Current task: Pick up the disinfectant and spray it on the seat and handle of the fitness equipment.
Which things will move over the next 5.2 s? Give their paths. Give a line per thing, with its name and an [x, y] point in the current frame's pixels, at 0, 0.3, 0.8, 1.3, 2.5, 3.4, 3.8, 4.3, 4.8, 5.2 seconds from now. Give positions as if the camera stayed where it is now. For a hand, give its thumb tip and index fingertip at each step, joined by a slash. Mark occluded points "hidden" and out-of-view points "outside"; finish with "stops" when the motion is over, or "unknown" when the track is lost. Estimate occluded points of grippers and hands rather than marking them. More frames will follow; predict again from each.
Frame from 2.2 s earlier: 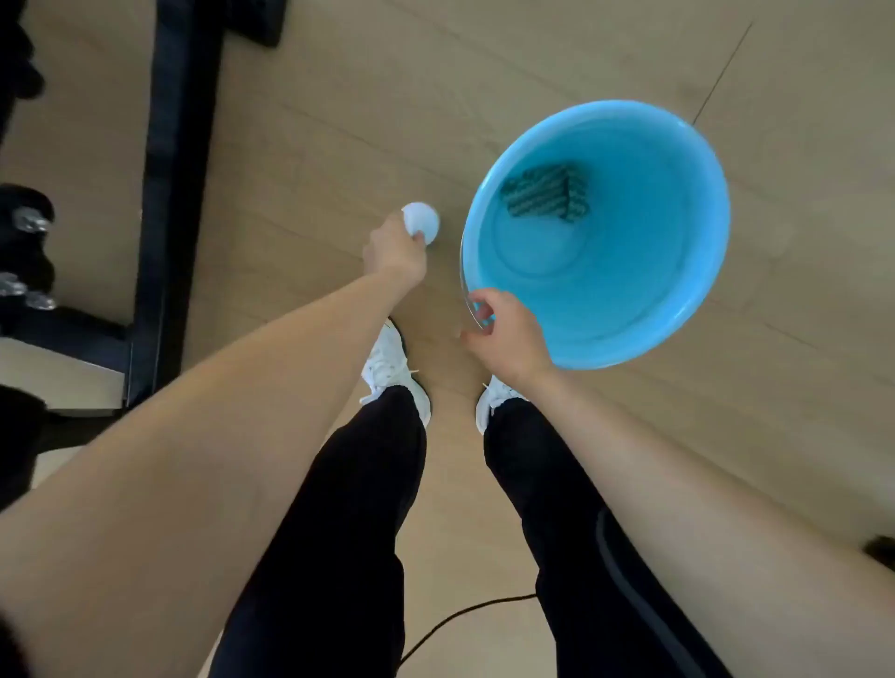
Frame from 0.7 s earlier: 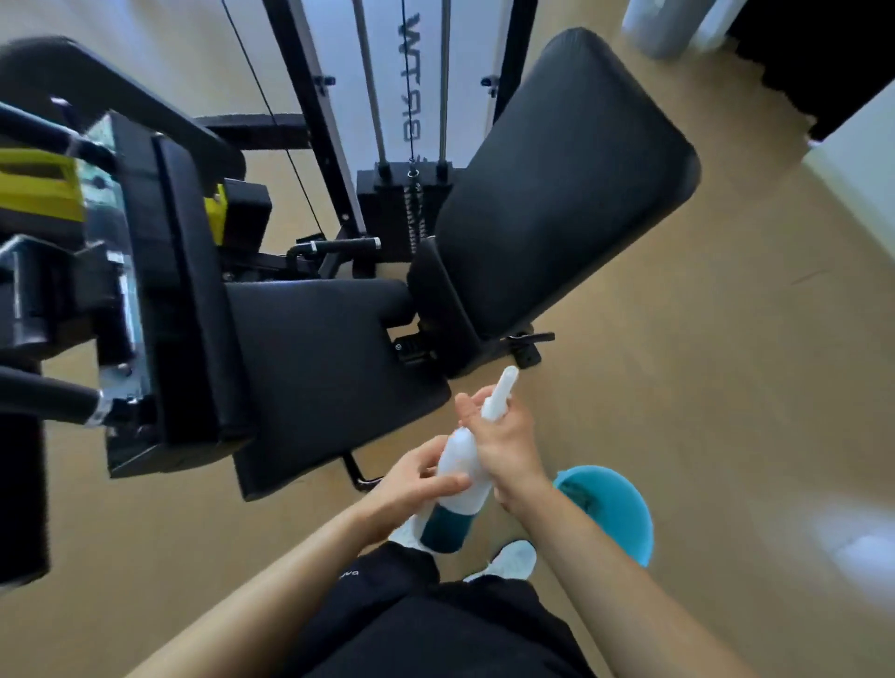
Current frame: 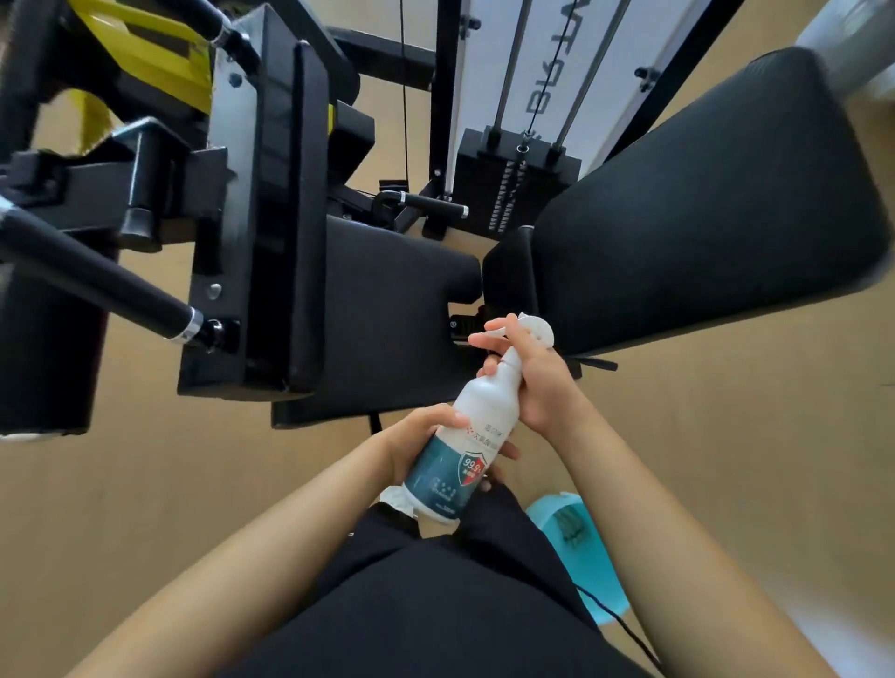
white disinfectant spray bottle with teal label: [473, 426] [515, 392] [485, 394] [440, 383] [523, 356] [560, 353] [566, 345] [575, 338] [523, 393] [486, 410]
left hand: [485, 430]/[511, 444] [502, 455]/[496, 421] [502, 443]/[485, 429] [463, 429]/[441, 416] [542, 403]/[530, 407] [583, 260]/[583, 304] [595, 243]/[596, 281] [619, 244]/[604, 271] [536, 301]/[532, 331] [487, 323]/[490, 350]
right hand: [502, 319]/[485, 330] [554, 312]/[537, 324] [469, 352]/[476, 347] [425, 342]/[430, 335] [518, 351]/[504, 352] [522, 370]/[571, 336] [562, 355]/[554, 351] [558, 360]/[576, 340] [503, 410]/[521, 392] [467, 447]/[495, 420]

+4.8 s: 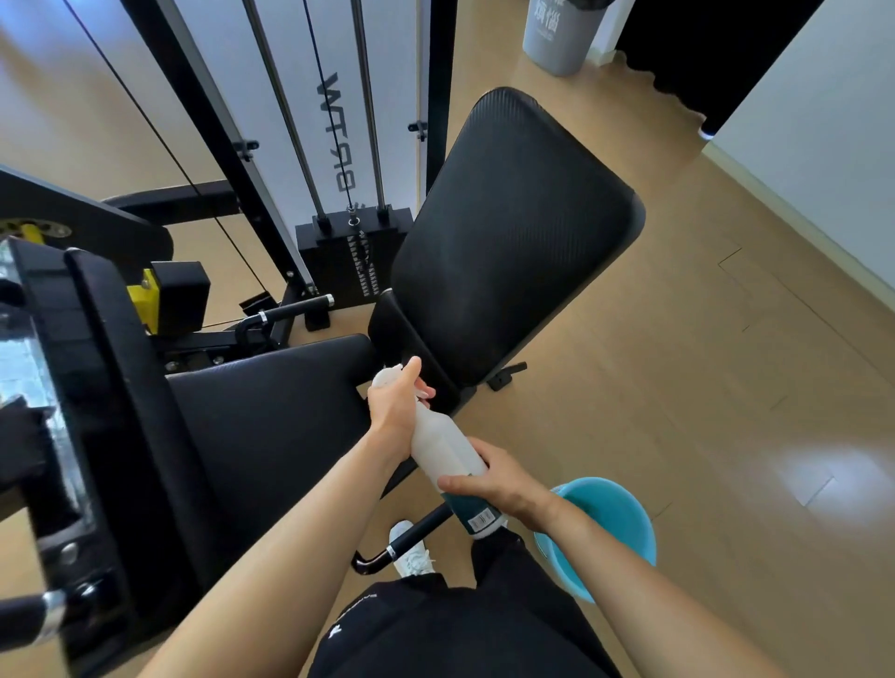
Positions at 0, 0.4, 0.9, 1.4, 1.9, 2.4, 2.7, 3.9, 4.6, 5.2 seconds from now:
white disinfectant spray bottle with teal label: [445, 452] [427, 481] [412, 466] [377, 442] [374, 435] [381, 426] [384, 438] [388, 455] [346, 353] [331, 339]
left hand: [415, 364]/[425, 393] [387, 401]/[402, 424] [408, 392]/[417, 419] [399, 387]/[398, 411] [398, 374]/[387, 390] [406, 367]/[405, 379] [409, 381]/[406, 394] [366, 368]/[373, 379] [350, 364]/[361, 376] [327, 350]/[328, 360]
right hand: [434, 480]/[444, 450] [424, 529]/[440, 485] [404, 504]/[416, 470] [476, 435]/[492, 418] [493, 345]/[513, 341] [494, 346]/[512, 340] [493, 345]/[512, 342] [349, 437]/[358, 381] [318, 330]/[314, 322] [313, 315]/[317, 311]

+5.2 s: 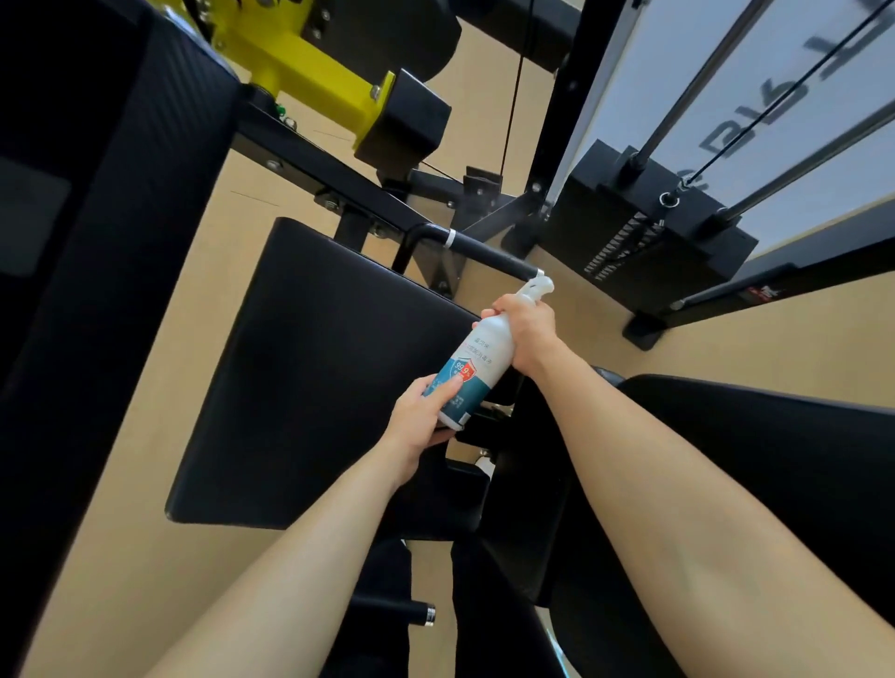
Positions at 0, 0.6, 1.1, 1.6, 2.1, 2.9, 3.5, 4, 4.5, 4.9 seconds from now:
white disinfectant spray bottle with teal label: [480, 358] [457, 480] outside outside outside outside outside outside outside [304, 660]
left hand: [458, 377]/[452, 377] [432, 518]/[427, 502] outside outside outside outside outside outside outside outside
right hand: [491, 307]/[503, 302] [467, 418]/[474, 408] outside/[345, 668] outside outside outside outside outside [167, 675]/[164, 637] [226, 540]/[237, 485]

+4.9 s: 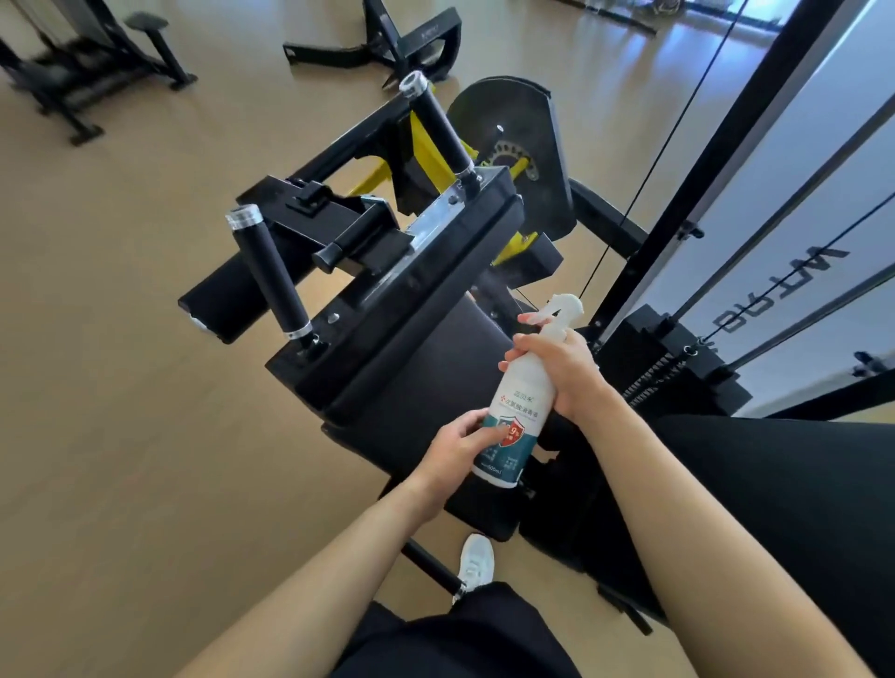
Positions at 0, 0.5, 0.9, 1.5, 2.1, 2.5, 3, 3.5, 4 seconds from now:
white disinfectant spray bottle with teal label: [523, 397] [504, 422] [387, 433] [344, 448] [385, 418] [468, 255] [461, 231] [461, 289] [288, 440]
left hand: [506, 424]/[510, 414] [444, 423]/[448, 403] [256, 326]/[250, 305] [292, 307]/[291, 297] [276, 299]/[259, 279] [276, 250]/[234, 226] [283, 247]/[246, 239] [284, 246]/[246, 242] [214, 313]/[221, 297]
right hand: [513, 343]/[519, 329] [477, 367]/[478, 344] [342, 375]/[342, 345] [316, 388]/[319, 375] [357, 353]/[359, 332] [445, 216]/[451, 199] [441, 189]/[449, 174] [435, 241]/[439, 231] [265, 374]/[273, 369]

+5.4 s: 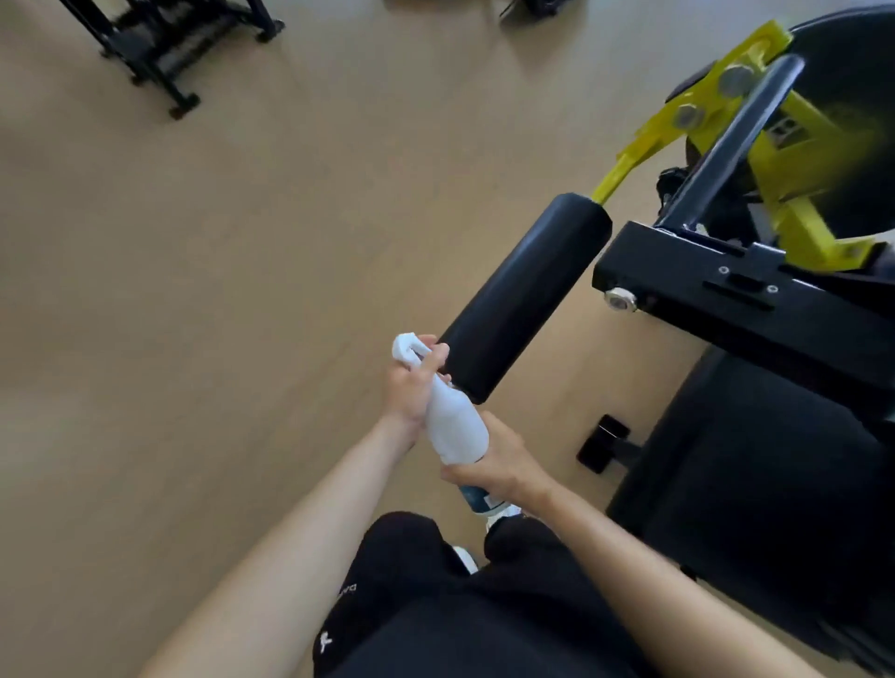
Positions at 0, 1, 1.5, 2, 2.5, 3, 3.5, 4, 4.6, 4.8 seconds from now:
white disinfectant spray bottle with teal label: [452, 421] [405, 333] [443, 303] [466, 250] [420, 262] [331, 290] [356, 245] [423, 185] [423, 178] [418, 178]
left hand: [449, 348]/[441, 352] [438, 288]/[421, 292] [479, 247]/[467, 263] [474, 237]/[481, 260] [412, 254]/[440, 279] [482, 241]/[522, 252] [540, 203]/[574, 198] [545, 178]/[585, 197] [567, 186]/[598, 193] [564, 192]/[592, 204]
right hand: [444, 475]/[458, 434] [370, 354]/[402, 348] [405, 314]/[440, 315] [429, 242]/[465, 268] [451, 253]/[469, 264] [372, 293]/[358, 297] [396, 248]/[385, 258] [466, 180]/[463, 196] [467, 179]/[462, 186] [466, 186]/[455, 186]

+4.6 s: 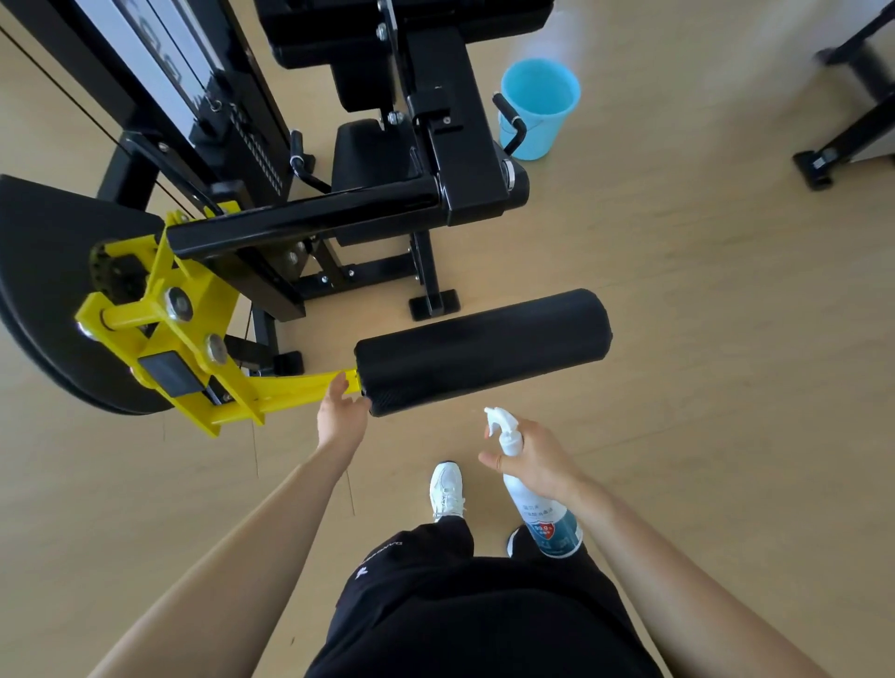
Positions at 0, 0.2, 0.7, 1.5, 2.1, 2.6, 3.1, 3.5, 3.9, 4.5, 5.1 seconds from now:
white disinfectant spray bottle with teal label: [533, 491] [541, 490] [552, 495] [518, 450] [547, 460] [537, 456] [468, 458] [490, 454] [527, 452] [588, 469] [615, 481]
left hand: [364, 400]/[341, 376] [372, 396]/[358, 367] [381, 414]/[358, 374] [528, 454]/[519, 439] [560, 447]/[553, 458] [543, 448]/[538, 456] [471, 450]/[475, 453] [455, 442]/[459, 433] [392, 382]/[364, 350] [415, 452]/[404, 409] [428, 451]/[419, 405]
right hand: [481, 454]/[494, 446] [489, 445]/[508, 443] [501, 447]/[520, 455] [505, 383]/[512, 372] [547, 392]/[555, 387] [524, 400]/[526, 388] [448, 417]/[438, 398] [460, 423]/[444, 407] [499, 417]/[491, 406] [567, 428]/[559, 412] [596, 440]/[591, 430]

